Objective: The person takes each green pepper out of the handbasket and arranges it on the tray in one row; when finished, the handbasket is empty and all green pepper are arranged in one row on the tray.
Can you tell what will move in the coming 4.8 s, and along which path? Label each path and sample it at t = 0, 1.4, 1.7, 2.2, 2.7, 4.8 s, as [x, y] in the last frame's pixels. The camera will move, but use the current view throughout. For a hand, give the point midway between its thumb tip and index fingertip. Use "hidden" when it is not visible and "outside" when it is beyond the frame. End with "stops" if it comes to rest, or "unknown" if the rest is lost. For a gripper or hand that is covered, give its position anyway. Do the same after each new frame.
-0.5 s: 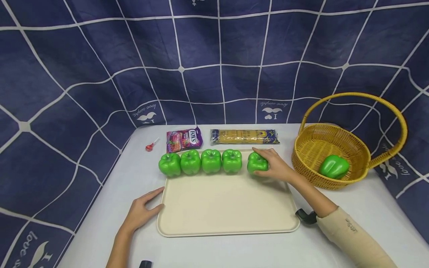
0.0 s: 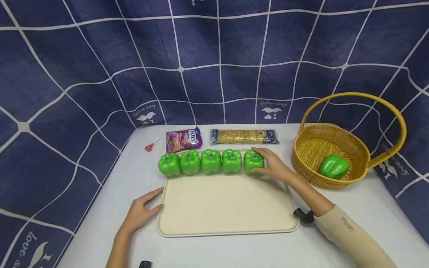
green bell pepper: [334, 167] [334, 167] [334, 167] [334, 167] [333, 166] [323, 152]
right hand: [250, 160] [266, 156] [297, 153] [336, 157] [335, 158] [325, 150]

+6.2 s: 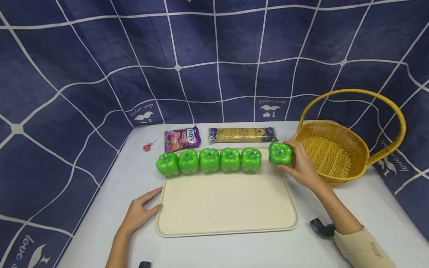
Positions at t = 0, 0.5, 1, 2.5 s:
green bell pepper: [281, 155] [275, 160] stops
right hand: [282, 155] [276, 160] [273, 160] [282, 155]

